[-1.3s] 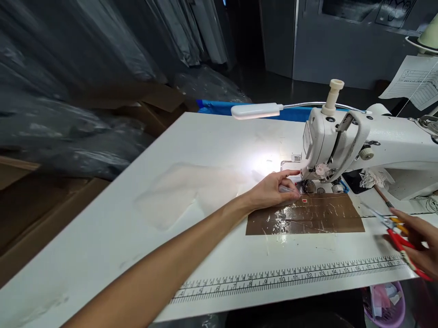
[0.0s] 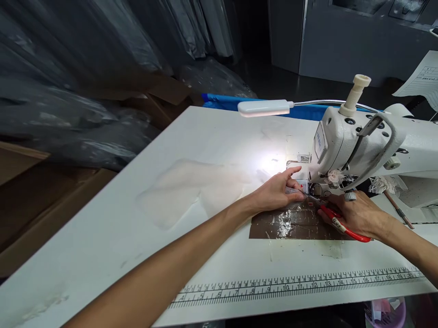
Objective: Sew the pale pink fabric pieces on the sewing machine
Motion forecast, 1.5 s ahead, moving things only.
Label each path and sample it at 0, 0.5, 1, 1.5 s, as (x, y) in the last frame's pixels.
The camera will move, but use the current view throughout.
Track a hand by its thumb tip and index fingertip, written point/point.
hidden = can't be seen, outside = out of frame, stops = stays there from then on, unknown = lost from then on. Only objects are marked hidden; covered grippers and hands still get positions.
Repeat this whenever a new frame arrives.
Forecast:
sheer pale pink fabric piece: (289, 188) (279, 185) (281, 186) (282, 185)
red-handled scissors: (333, 215) (342, 220) (339, 223) (339, 226)
left hand: (306, 199)/(302, 167) (290, 197)/(298, 170) (296, 176)/(290, 157) (284, 170)/(290, 170)
right hand: (323, 209)/(323, 206) (323, 208)/(336, 216) (321, 214)/(324, 212) (321, 217)/(321, 213)

